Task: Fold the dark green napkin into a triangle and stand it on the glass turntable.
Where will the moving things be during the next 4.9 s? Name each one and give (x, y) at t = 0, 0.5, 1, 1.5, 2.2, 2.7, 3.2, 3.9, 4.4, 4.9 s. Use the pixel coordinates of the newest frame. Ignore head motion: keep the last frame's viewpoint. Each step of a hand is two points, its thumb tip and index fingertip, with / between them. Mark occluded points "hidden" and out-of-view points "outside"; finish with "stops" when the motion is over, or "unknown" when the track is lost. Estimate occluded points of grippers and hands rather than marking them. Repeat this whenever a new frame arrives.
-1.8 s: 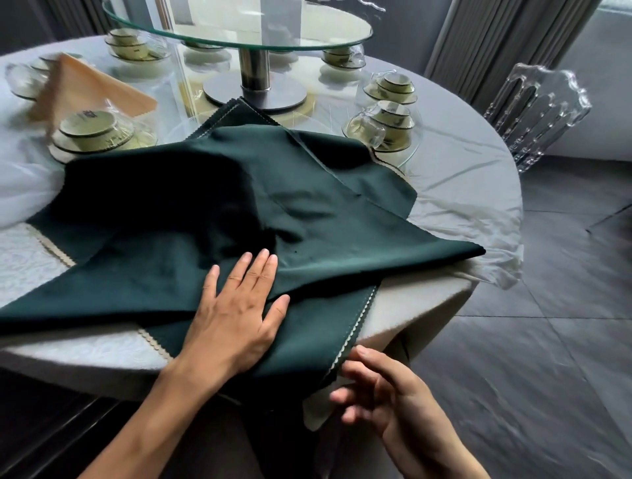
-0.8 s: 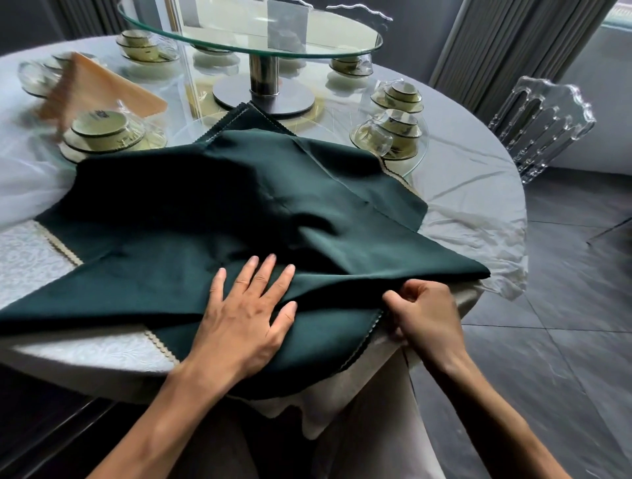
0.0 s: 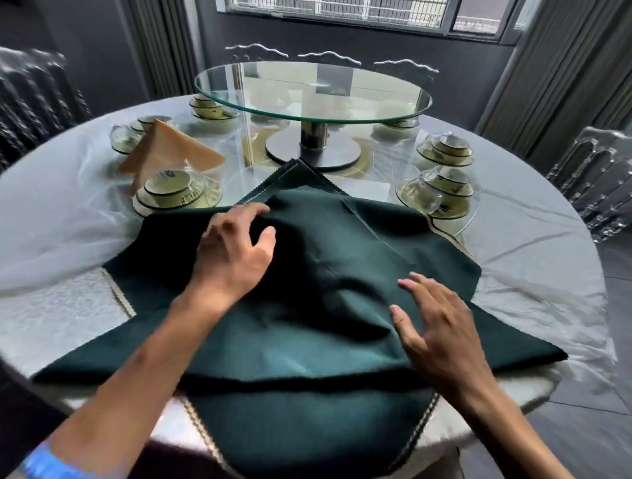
dark green cloth napkin: (301, 301) (306, 299) (307, 295) (309, 294) (309, 293) (315, 296) (300, 293) (305, 298) (308, 303) (300, 304)
left hand: (272, 227)/(270, 212) (285, 202)/(285, 193) (289, 189)/(290, 177) (291, 194)/(291, 174) (290, 187)/(287, 183) (311, 259)/(314, 252) (339, 403)/(342, 347) (347, 396)/(343, 347) (84, 387)/(97, 330) (47, 362)/(90, 330)
right hand: (394, 305)/(398, 284) (336, 199)/(343, 213) (337, 195)/(336, 179) (328, 184)/(329, 180) (329, 186)/(332, 178) (328, 186)/(331, 179) (295, 330)/(301, 303) (362, 367)/(372, 331) (334, 375)/(349, 339) (329, 375)/(347, 334)

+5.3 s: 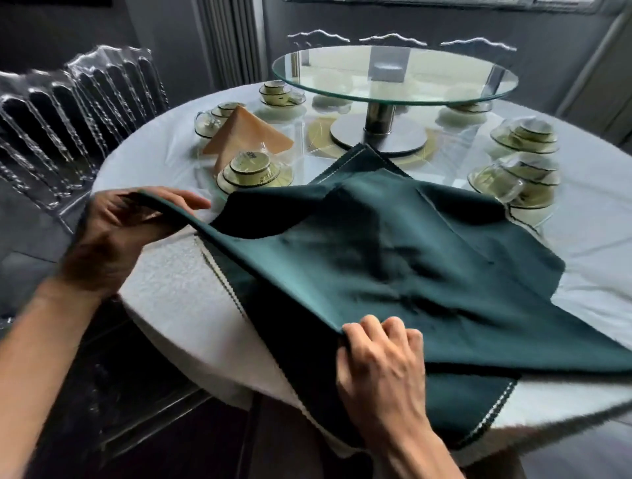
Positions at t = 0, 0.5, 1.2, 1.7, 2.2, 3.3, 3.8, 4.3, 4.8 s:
dark green cloth napkin: (380, 277) (413, 315) (409, 316) (399, 318) (399, 320) (392, 319) (392, 319) (393, 329) (360, 309)
left hand: (194, 210)/(198, 211) (323, 224)/(328, 224) (305, 232)/(294, 225) (275, 299)/(272, 274) (287, 322)/(286, 303) (380, 401)/(344, 339) (398, 428)/(344, 345) (391, 451)/(343, 346) (343, 422)/(364, 350)
right hand: (347, 351)/(352, 351) (353, 417)/(357, 386) (365, 388)/(360, 355) (359, 390)/(360, 353) (361, 383)/(364, 347) (447, 444)/(414, 361) outside/(589, 360) (607, 274)/(591, 269) (380, 204)/(389, 211)

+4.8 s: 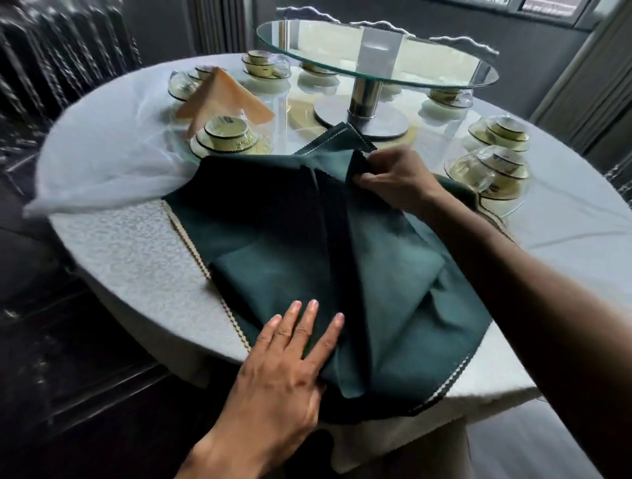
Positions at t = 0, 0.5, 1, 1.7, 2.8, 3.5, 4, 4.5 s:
dark green cloth napkin: (331, 281) (329, 283) (408, 301) (410, 302) (415, 298) (407, 302) (409, 301) (414, 294)
left hand: (305, 389)/(331, 322) (291, 391)/(339, 364) (295, 363)/(345, 341) (330, 352)/(330, 345) (337, 374)/(337, 344) (305, 376)/(324, 336) (307, 363)/(328, 352) (346, 314)/(359, 309)
right hand: (358, 180)/(366, 187) (353, 218)/(364, 214) (471, 274)/(475, 281) (475, 268)/(486, 283) (356, 373)/(368, 338) (372, 388)/(385, 343) (370, 382)/(377, 342) (429, 392)/(411, 337)

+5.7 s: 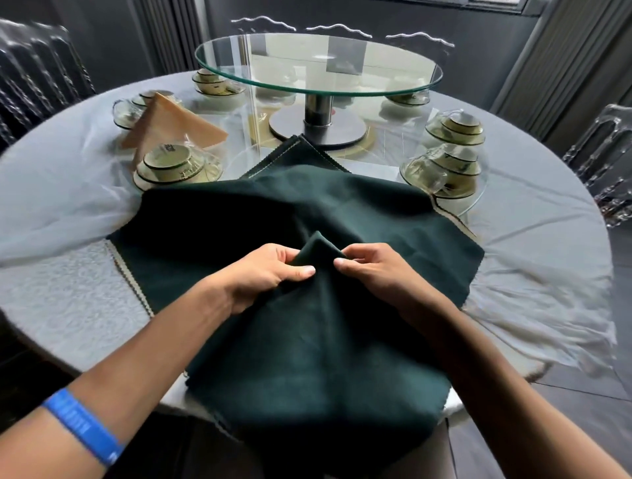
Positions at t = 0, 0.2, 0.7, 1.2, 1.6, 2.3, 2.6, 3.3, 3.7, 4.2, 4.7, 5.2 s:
dark green cloth napkin: (321, 341) (325, 340) (327, 347) (336, 364) (333, 367) (341, 308) (346, 347) (338, 357) (342, 355) (344, 341) (338, 334) (340, 341)
left hand: (313, 275)/(324, 278) (321, 267)/(332, 271) (329, 247)/(326, 247) (264, 321)/(274, 309) (290, 317)/(300, 300) (298, 252)/(304, 244) (280, 329)/(295, 324) (318, 327)/(321, 311) (345, 300)/(326, 304) (344, 377)/(328, 338) (355, 408)/(341, 347) (355, 407)/(346, 365)
right hand: (330, 264)/(330, 272) (338, 263)/(333, 270) (336, 250)/(339, 255) (393, 319)/(392, 314) (371, 309)/(377, 313) (387, 253)/(384, 248) (405, 336)/(397, 328) (376, 334)/(364, 322) (350, 305)/(355, 305) (353, 298)/(360, 293) (350, 354)/(343, 321) (387, 331)/(390, 298)

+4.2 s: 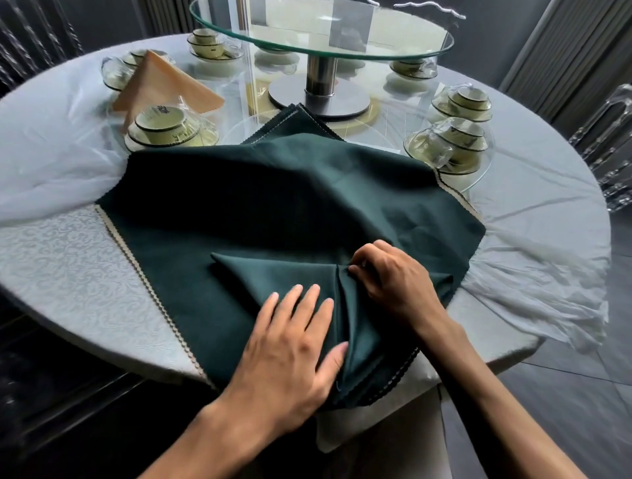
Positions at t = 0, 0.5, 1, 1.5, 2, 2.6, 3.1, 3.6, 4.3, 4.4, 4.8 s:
dark green cloth napkin: (341, 311) (335, 303) (337, 310) (337, 311) (340, 309) (354, 313) (355, 341) (343, 318) (332, 318) stops
left hand: (340, 344)/(324, 308) (350, 373)/(338, 316) (350, 372)/(342, 334) (286, 303)/(296, 272) (303, 276)/(325, 258) (323, 283)/(374, 278) (332, 305)/(349, 269) (299, 369)/(298, 350) (262, 359)/(263, 346) (255, 351)/(259, 343) (247, 345)/(248, 344)
right hand: (351, 269)/(358, 265) (347, 322)/(340, 292) (384, 302)/(388, 270) (317, 359)/(320, 324) (317, 358)/(322, 322) (319, 365)/(383, 287) (372, 299)/(357, 262) (416, 339)/(408, 318) (409, 355)/(408, 345) (410, 349)/(410, 343) (420, 338)/(418, 339)

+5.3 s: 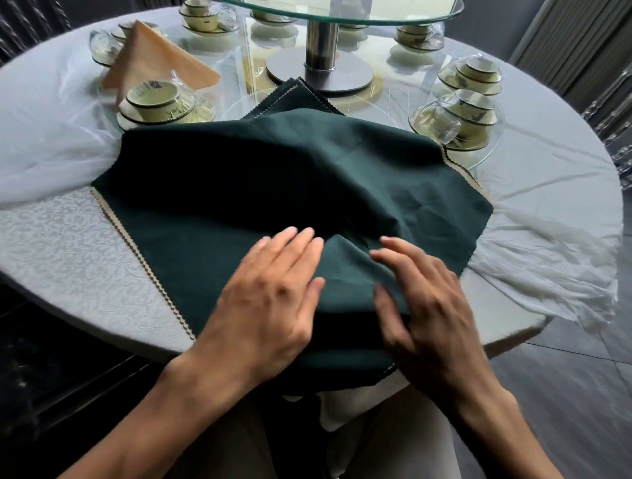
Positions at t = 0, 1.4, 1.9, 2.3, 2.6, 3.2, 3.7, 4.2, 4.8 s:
dark green cloth napkin: (341, 291) (362, 291) (364, 289) (305, 284) (305, 289) (320, 285) (363, 264) (394, 230) (377, 217)
left hand: (320, 284)/(314, 246) (356, 311)/(359, 300) (315, 290)/(312, 219) (263, 294)/(277, 246) (262, 308)/(281, 268) (290, 289)/(283, 267) (316, 267)/(321, 258) (278, 114)/(269, 103) (286, 126)/(272, 123)
right hand: (373, 286)/(368, 249) (357, 306)/(370, 278) (402, 267)/(382, 265) (326, 253)/(317, 226) (308, 294)/(314, 257) (334, 287)/(340, 250) (380, 272)/(363, 254) (402, 232)/(401, 234) (386, 226)/(387, 225)

